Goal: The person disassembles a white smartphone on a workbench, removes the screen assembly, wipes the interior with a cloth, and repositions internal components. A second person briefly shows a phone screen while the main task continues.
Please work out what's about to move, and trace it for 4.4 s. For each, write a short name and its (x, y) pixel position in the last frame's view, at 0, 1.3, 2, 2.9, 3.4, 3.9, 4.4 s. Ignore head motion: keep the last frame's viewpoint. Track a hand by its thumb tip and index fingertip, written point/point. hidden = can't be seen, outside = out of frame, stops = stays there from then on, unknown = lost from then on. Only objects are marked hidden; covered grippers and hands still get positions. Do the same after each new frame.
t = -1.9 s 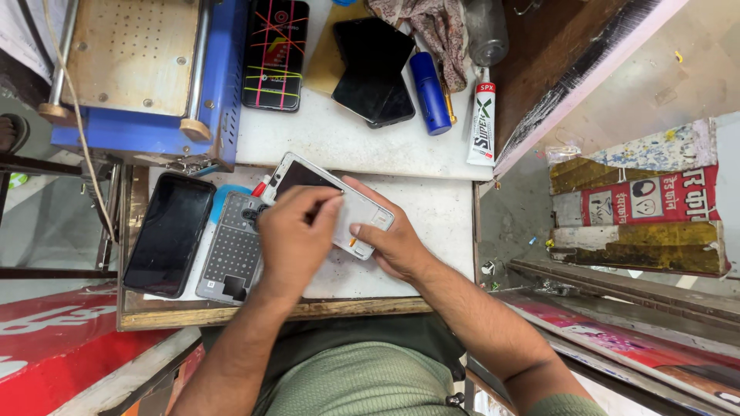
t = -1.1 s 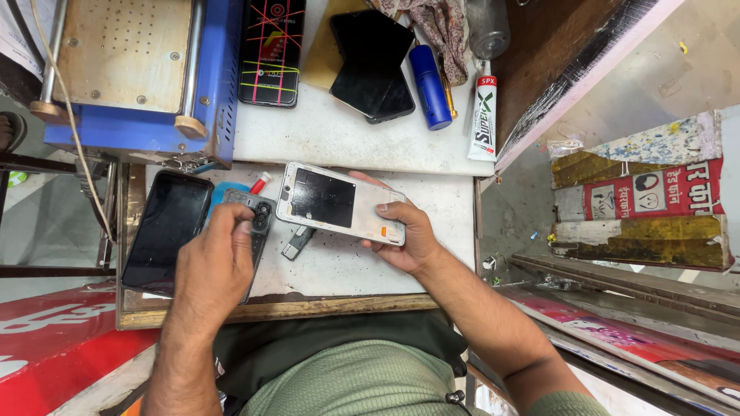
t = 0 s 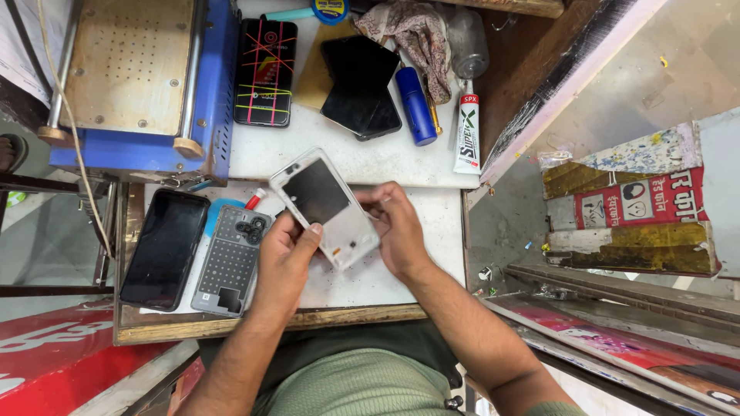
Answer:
white opened smartphone: (325, 209) (370, 216) (356, 256) (351, 235) (359, 233) (362, 226) (366, 217)
pink patterned cloth: (414, 37) (351, 97) (351, 208) (385, 252) (337, 80) (345, 179) (350, 246)
left hand: (317, 228)/(323, 216) (346, 49)/(356, 47) (344, 240)/(352, 216) (363, 269)/(371, 250) (324, 54)/(312, 48) unknown
right hand: (382, 203)/(373, 192) (407, 175)/(343, 176) (377, 200)/(320, 219) (384, 198)/(318, 209) (384, 194)/(327, 193) (390, 185)/(329, 183) (389, 189)/(341, 183)

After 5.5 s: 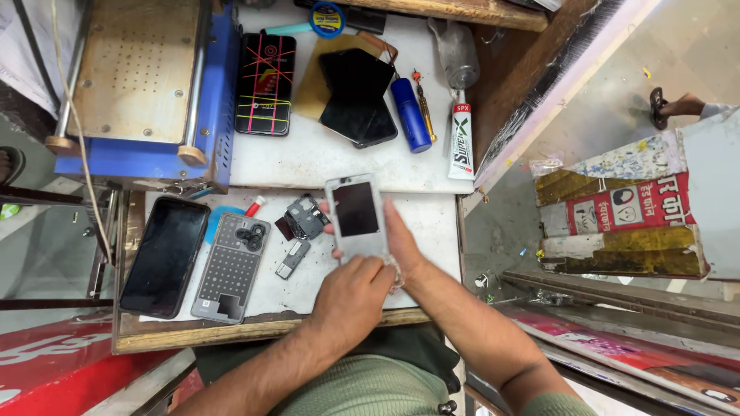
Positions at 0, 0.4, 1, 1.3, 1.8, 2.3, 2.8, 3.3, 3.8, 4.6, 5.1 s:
white opened smartphone: (360, 229) (358, 222) (355, 226) (361, 227) (370, 250) (368, 226) (364, 232) (370, 222) (368, 223) (383, 220) (369, 216)
pink patterned cloth: (393, 277) (373, 221) (390, 263) (390, 249) (373, 191) (352, 320) (285, 323) (349, 231) (380, 269) (359, 331) (339, 335)
left hand: (376, 286)/(384, 275) (376, 248)/(379, 240) (383, 278)/(384, 269) (382, 271)/(387, 260) (364, 219)/(368, 208) (353, 304)/(343, 292) (288, 268)/(274, 275) (342, 250)/(347, 231) (368, 295)/(376, 278) (382, 302)/(362, 290) (337, 269)/(347, 265)
right hand: (391, 193)/(337, 193) (383, 194)/(332, 201) (384, 192)/(328, 198) (388, 191)/(329, 199) (384, 199)/(333, 209) (399, 189)/(340, 188) (394, 202)/(338, 195) (383, 211)/(349, 194) (377, 214)/(351, 188) (418, 192)/(370, 175) (404, 199)/(357, 183)

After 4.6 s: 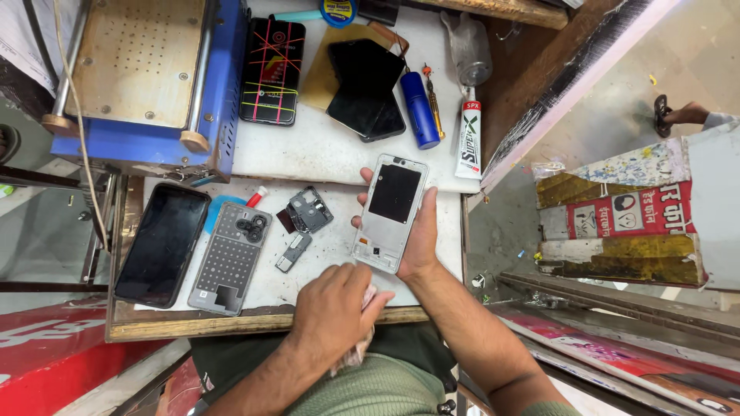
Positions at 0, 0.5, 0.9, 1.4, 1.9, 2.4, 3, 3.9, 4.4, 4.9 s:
white opened smartphone: (390, 214) (376, 209) (375, 214) (366, 212) (375, 212) (362, 221) (371, 218) (371, 219) (360, 231) (357, 233)
pink patterned cloth: (360, 326) (339, 329) (318, 278) (355, 262) (383, 325) (428, 36) (415, 30) stops
black motherboard cover plate: (308, 210) (308, 210) (308, 210) (308, 210) (308, 210) (308, 210) (308, 210) (314, 216) (299, 209) (285, 217)
left hand: (385, 298)/(366, 284) (341, 263)/(351, 258) (323, 268)/(309, 250) (366, 250)/(357, 230) (380, 332)/(387, 296) (427, 83)/(407, 1) (270, 236)/(260, 213) (305, 225)/(298, 210) (293, 225)/(281, 187) (279, 233)/(265, 197)
right hand: (428, 188)/(378, 168) (413, 194)/(364, 176) (416, 189)/(356, 178) (372, 240)/(346, 190) (407, 186)/(352, 176) (396, 185)/(335, 188) (407, 183)/(354, 180) (407, 185)/(356, 178) (388, 195)/(340, 194) (369, 208)/(345, 196)

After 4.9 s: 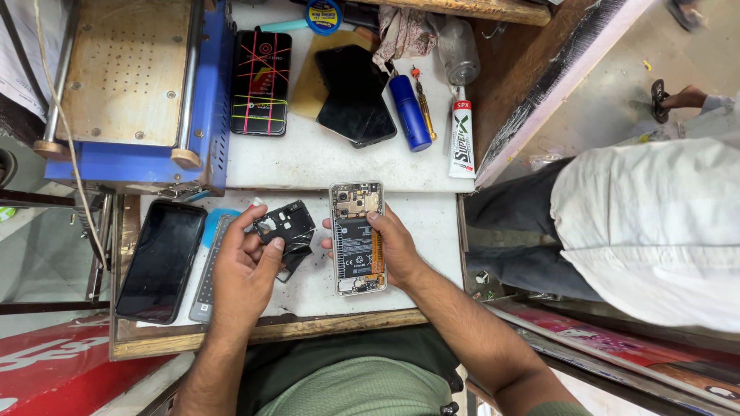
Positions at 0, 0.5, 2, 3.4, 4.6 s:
white opened smartphone: (358, 238) (358, 239) (344, 250) (353, 254) (348, 264)
black motherboard cover plate: (286, 226) (286, 232) (342, 223) (350, 221) (343, 236)
left hand: (280, 243)/(265, 208) (278, 250)/(263, 216) (325, 248)/(318, 206) (327, 247)/(349, 209) (314, 231)/(318, 222)
right hand: (369, 212)/(345, 201) (371, 211)/(344, 200) (375, 206)/(332, 203) (367, 211)/(327, 216) (355, 226)/(329, 209)

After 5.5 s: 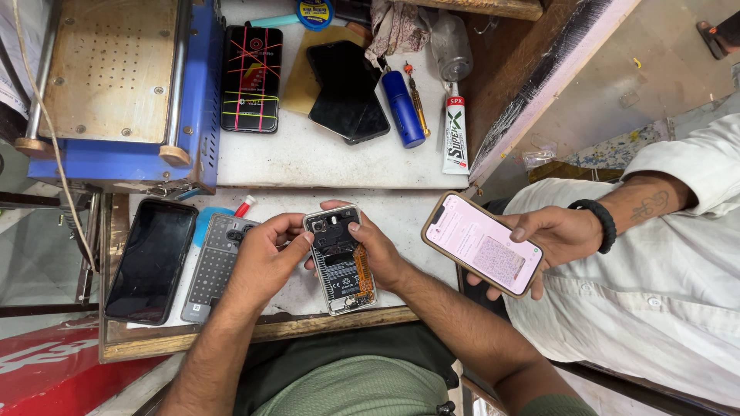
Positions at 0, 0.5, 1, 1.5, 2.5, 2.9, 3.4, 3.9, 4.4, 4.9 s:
white opened smartphone: (340, 260) (337, 256) (348, 244) (351, 240) (351, 242) (350, 242) (347, 244) (340, 246) stops
black motherboard cover plate: (333, 231) (331, 226) (346, 211) (351, 209) (349, 212) (349, 212) (346, 214) (338, 216) stops
red screwdriver: (244, 207) (244, 207) (244, 207) (249, 206) (248, 270) (227, 244) (233, 241) (256, 215) stops
gray dotted phone back cover: (214, 268) (214, 268) (214, 268) (186, 295) (206, 257) stops
left hand: (311, 239)/(316, 229) (314, 239)/(308, 211) (235, 220)/(223, 201) (255, 220)/(238, 211) (251, 273)/(248, 269) (225, 238)/(214, 235) (251, 238)/(202, 214) (275, 213)/(232, 187) (281, 210)/(240, 186) (281, 211)/(239, 187)
right hand: (351, 222)/(323, 206) (347, 221)/(324, 203) (356, 213)/(340, 179) (368, 204)/(343, 177) (371, 201)/(342, 181) (371, 200)/(340, 180) (366, 204)/(336, 185) (341, 228)/(327, 192) stops

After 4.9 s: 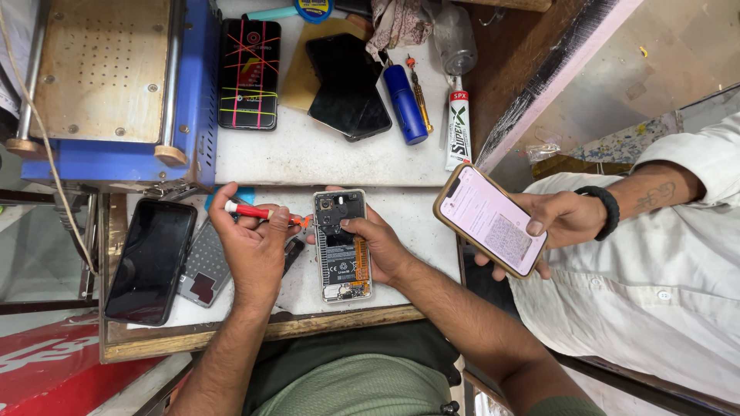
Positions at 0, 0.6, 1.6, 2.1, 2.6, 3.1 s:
white opened smartphone: (343, 245) (343, 246) (335, 256) stops
black motherboard cover plate: (340, 214) (341, 215) (327, 228) stops
red screwdriver: (261, 214) (262, 217) (264, 223) (284, 223) (275, 221) (273, 223)
left hand: (282, 211)/(238, 186) (281, 213)/(233, 188) (283, 226)/(228, 189) (300, 224)/(256, 186) (294, 225)/(248, 187) (290, 228)/(242, 193)
right hand: (344, 226)/(328, 192) (343, 226)/(329, 191) (329, 232)/(318, 217) (325, 230)/(317, 227) stops

